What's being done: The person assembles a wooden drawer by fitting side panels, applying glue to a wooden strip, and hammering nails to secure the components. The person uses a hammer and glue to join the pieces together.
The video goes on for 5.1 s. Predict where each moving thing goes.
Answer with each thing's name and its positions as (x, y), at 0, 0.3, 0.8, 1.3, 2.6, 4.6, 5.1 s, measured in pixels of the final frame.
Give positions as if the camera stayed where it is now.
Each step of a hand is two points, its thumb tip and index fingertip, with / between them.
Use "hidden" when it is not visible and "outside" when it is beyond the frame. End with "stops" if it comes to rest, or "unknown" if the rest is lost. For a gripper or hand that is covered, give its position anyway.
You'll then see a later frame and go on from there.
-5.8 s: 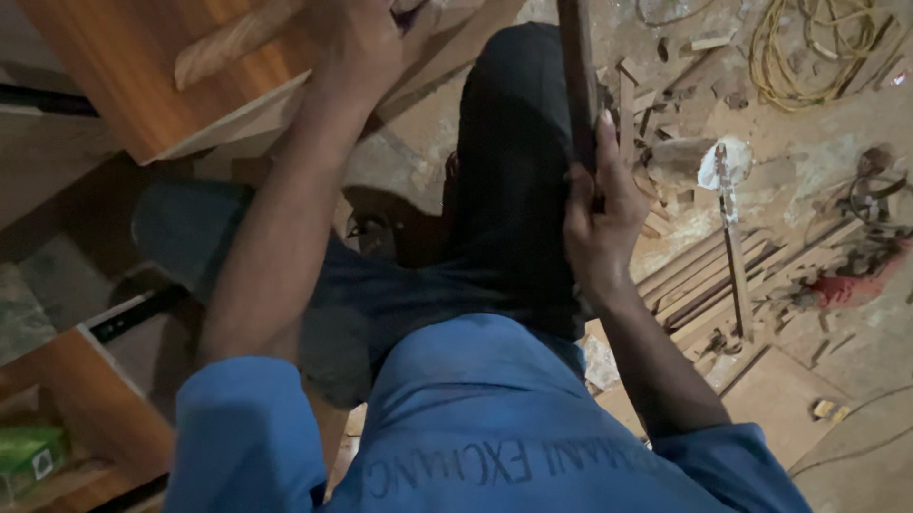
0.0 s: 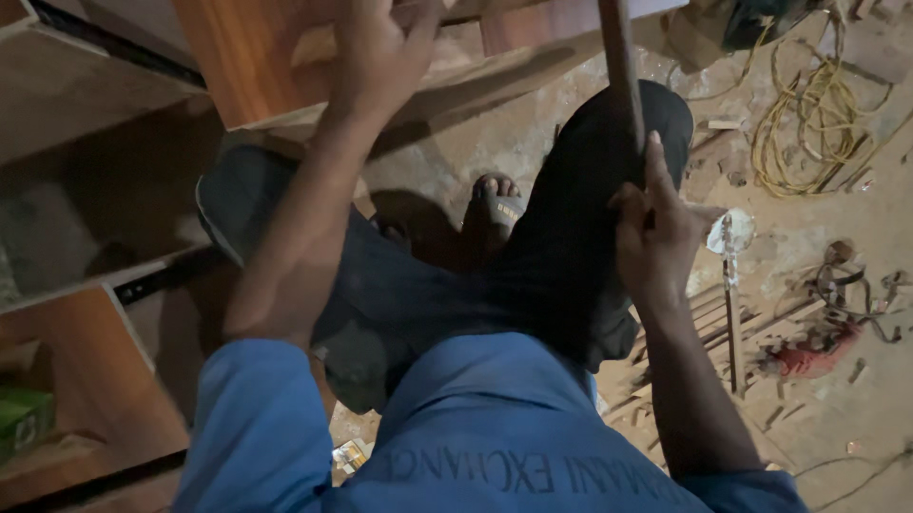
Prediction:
wooden-handled hammer: (623, 78) (626, 82) (632, 91) (613, 89) (554, 80) (598, 51) (602, 35)
small pale wooden block: (451, 46) (448, 37) (446, 35) (445, 36) (450, 38) (434, 16) (434, 16)
right hand: (634, 193)/(656, 133) (636, 195)/(659, 135) (640, 190)/(664, 130) (633, 192)/(654, 139) (618, 201)/(634, 149) (619, 179)/(636, 115) (624, 168)/(643, 110)

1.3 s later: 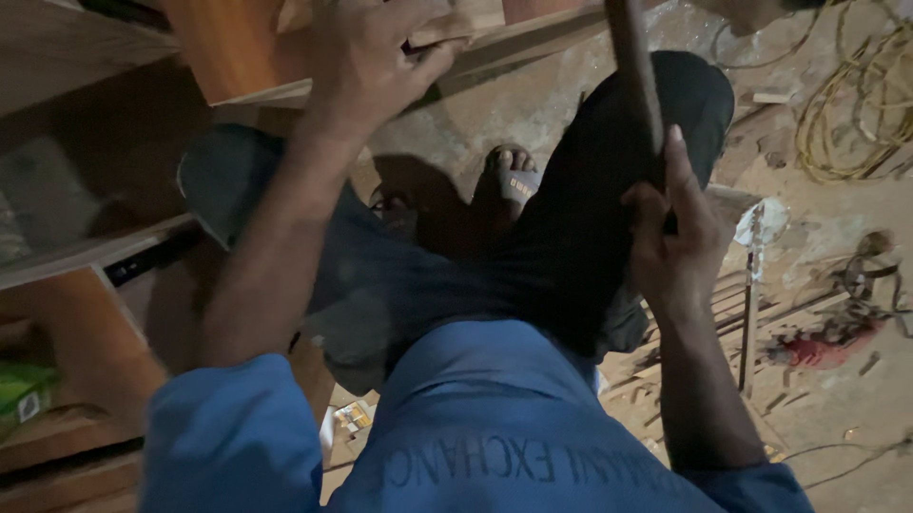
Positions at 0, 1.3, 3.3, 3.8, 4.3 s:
wooden-handled hammer: (636, 78) (574, 67) (623, 38) (627, 20) (527, 33)
small pale wooden block: (462, 17) (468, 19) outside stops
right hand: (651, 187)/(677, 133) (634, 197)/(655, 143) (636, 173)/(659, 106) (643, 162)/(667, 102) (580, 176)/(590, 111)

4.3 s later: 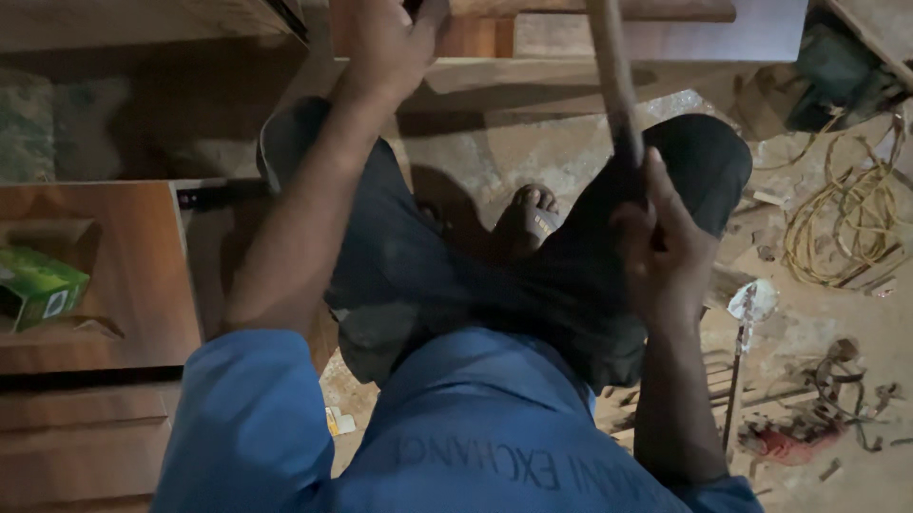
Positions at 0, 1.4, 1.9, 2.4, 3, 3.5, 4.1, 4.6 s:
wooden-handled hammer: (615, 78) (541, 71) (558, 67) (606, 61) (631, 67) (693, 76) (677, 73) (568, 80)
small pale wooden block: (555, 34) (555, 34) (555, 34) (555, 34) (555, 34) (442, 32) (443, 35) (445, 53)
right hand: (639, 210)/(659, 154) (596, 182)/(606, 125) (601, 176)/(616, 117) (620, 166)/(642, 109) (644, 188)/(668, 142) (670, 208)/(701, 157) (665, 205)/(695, 157) (631, 196)/(635, 144)

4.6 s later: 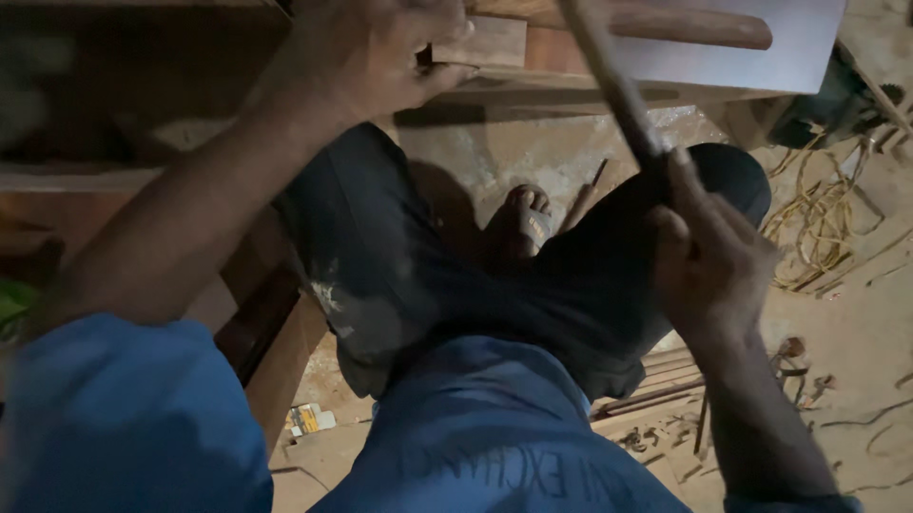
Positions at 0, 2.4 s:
wooden-handled hammer: (613, 83) (628, 238)
left hand: (457, 70)/(438, 37) (457, 78)/(463, 63)
right hand: (668, 212)/(682, 159) (585, 308)/(586, 308)

